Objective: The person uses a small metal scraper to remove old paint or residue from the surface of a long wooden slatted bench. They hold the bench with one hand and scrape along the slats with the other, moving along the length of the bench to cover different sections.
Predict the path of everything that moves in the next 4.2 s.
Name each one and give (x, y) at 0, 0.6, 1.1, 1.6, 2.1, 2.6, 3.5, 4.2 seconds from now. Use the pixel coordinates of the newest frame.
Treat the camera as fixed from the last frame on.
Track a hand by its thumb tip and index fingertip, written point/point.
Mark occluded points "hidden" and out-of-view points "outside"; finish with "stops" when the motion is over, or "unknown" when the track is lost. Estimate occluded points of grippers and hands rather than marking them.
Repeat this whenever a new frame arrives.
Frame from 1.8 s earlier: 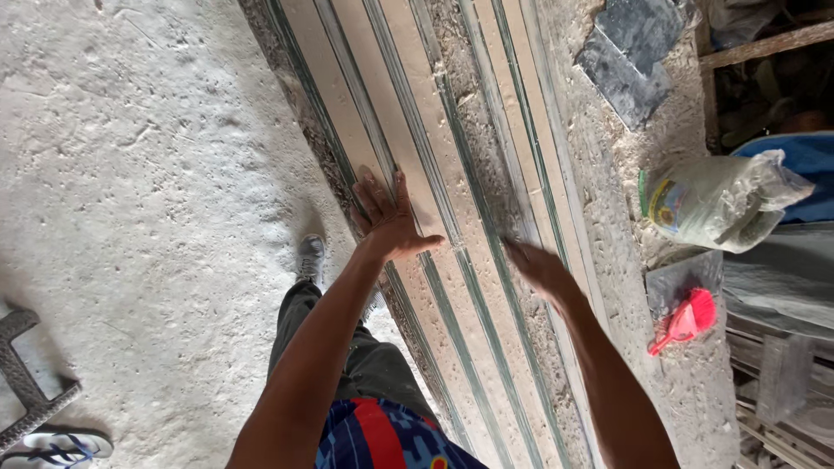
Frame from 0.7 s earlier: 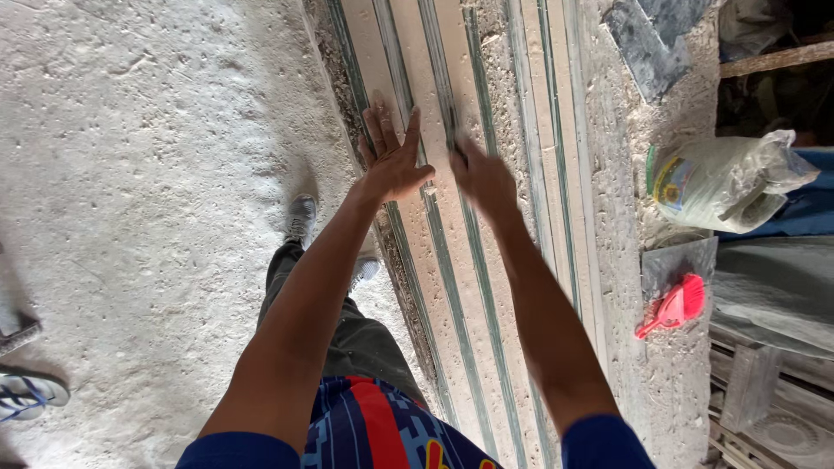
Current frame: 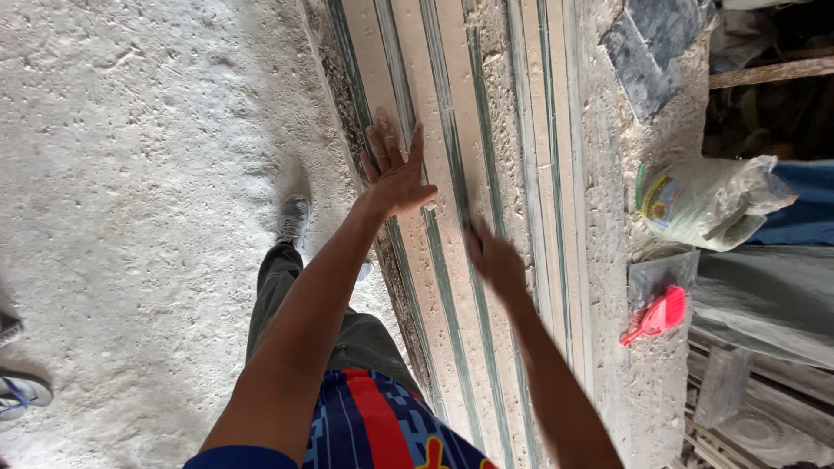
small metal scraper: (473, 232) (471, 221) (451, 295) (426, 162) (407, 61) (424, 94) (450, 86) (470, 213)
left hand: (438, 191)/(415, 123) (429, 190)/(404, 121) (381, 183)/(368, 128) (391, 138)/(346, 79) (393, 75)/(351, 62) (395, 82)/(357, 72) (423, 147)/(353, 100) (422, 159)/(350, 115)
right hand: (467, 226)/(470, 210) (472, 232)/(474, 214) (441, 303)/(450, 279) (421, 176)/(430, 157) (403, 76)/(413, 67) (423, 106)/(428, 96) (447, 101)/(450, 88) (464, 208)/(471, 185)

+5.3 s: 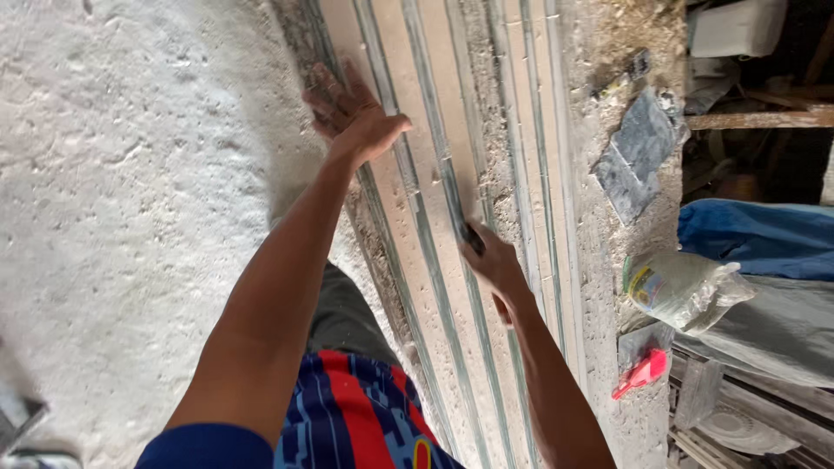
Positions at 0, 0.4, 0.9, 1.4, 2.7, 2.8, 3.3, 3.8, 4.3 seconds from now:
small metal scraper: (470, 237) (478, 288) (449, 172) (439, 95) (474, 181) (466, 140) (460, 170) (472, 229) (484, 244)
left hand: (412, 120)/(338, 60) (414, 121)/(344, 61) (415, 120)/(343, 61) (415, 121)/(342, 63) (392, 48)/outside (400, 68)/outside (399, 89)/outside (399, 41)/outside (397, 41)/outside
right hand: (463, 237)/(468, 217) (472, 292)/(475, 271) (450, 183)/(453, 159) (443, 118)/(444, 96) (475, 193)/(477, 172) (468, 160)/(471, 139) (459, 182)/(464, 166) (466, 236)/(474, 216) (472, 241)/(481, 220)

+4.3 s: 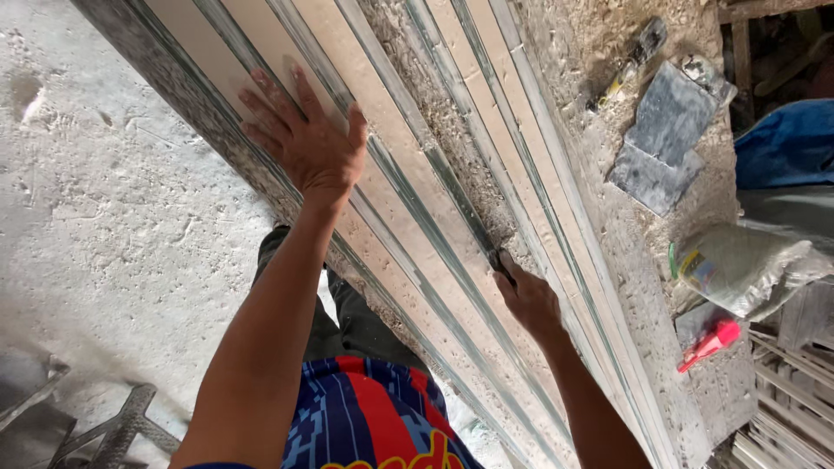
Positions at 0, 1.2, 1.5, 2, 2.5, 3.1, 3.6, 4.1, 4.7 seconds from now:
small metal scraper: (500, 264) (465, 200) (437, 141) (395, 77) (383, 82) (370, 25) outside (387, 53) (386, 44)
left hand: (353, 101)/(291, 67) (357, 107)/(298, 70) (358, 106)/(297, 68) (360, 106)/(300, 68) (359, 109)/(298, 71) (364, 107)/(304, 68) (364, 107)/(306, 69) stops
right hand: (487, 265)/(494, 239) (463, 214)/(466, 187) (435, 158)/(440, 140) (402, 105)/(403, 79) (393, 115)/(402, 99) (370, 43)/(374, 23) (369, 15)/(371, 5) (391, 75)/(395, 55) (381, 53)/(384, 30)

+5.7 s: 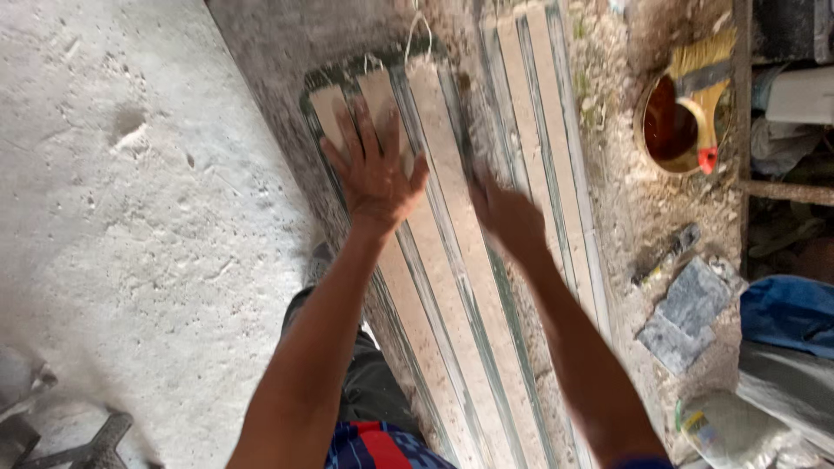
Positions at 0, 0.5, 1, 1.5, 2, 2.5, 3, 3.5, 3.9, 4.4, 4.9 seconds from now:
small metal scraper: (477, 177) (454, 120) (445, 109) (452, 119) (490, 184) (446, 82) outside outside outside (308, 142) (366, 332)
left hand: (420, 150)/(387, 103) (419, 159)/(390, 112) (417, 158)/(387, 114) (416, 160)/(386, 114) (437, 219)/(435, 162) (323, 90)/(313, 49) (135, 96)/(108, 58) outside outside outside (305, 168)/(318, 143)
right hand: (473, 187)/(479, 160) (452, 145)/(460, 129) (442, 126)/(448, 113) (445, 134)/(451, 108) (473, 166)/(481, 150) (423, 84)/(443, 47) outside outside outside (295, 169)/(324, 163) (350, 350)/(376, 333)

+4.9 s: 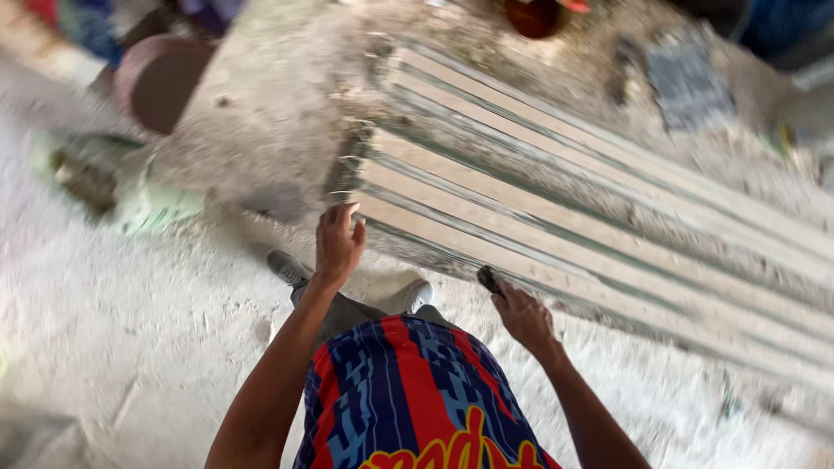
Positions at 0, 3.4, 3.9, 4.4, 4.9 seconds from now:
small metal scraper: (490, 280) (630, 336) (610, 314) (593, 294) (567, 274)
right hand: (492, 298)/(497, 276) (629, 352)/(624, 324) (610, 336)/(605, 302) (603, 318)/(596, 308) (580, 289)/(569, 271)

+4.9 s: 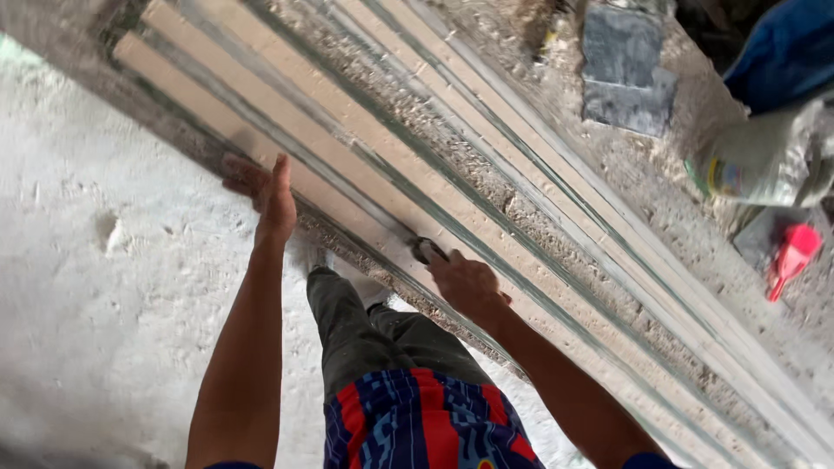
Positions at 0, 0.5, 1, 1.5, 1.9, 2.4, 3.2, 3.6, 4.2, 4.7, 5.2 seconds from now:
small metal scraper: (429, 253) (416, 222) (397, 193) (387, 176) (361, 154) (354, 149) (363, 160) (288, 95) (291, 104) (261, 76) (250, 61)
left hand: (283, 150)/(230, 155) (290, 132)/(222, 139) (272, 121)/(236, 133) (267, 119)/(241, 128) (267, 119)/(243, 129) (272, 124)/(247, 133) (275, 124)/(248, 133) (281, 126)/(255, 135) (284, 130)/(265, 139) (288, 136)/(266, 144) (298, 143)/(274, 151)
right hand: (435, 273)/(433, 251) (425, 250)/(422, 226) (408, 216)/(402, 190) (393, 202)/(393, 179) (364, 172)/(366, 153) (356, 167)/(358, 147) (356, 172)/(353, 146) (286, 110)/(291, 92) (294, 124)/(292, 97) (265, 97)/(269, 75) (253, 78)/(257, 55)

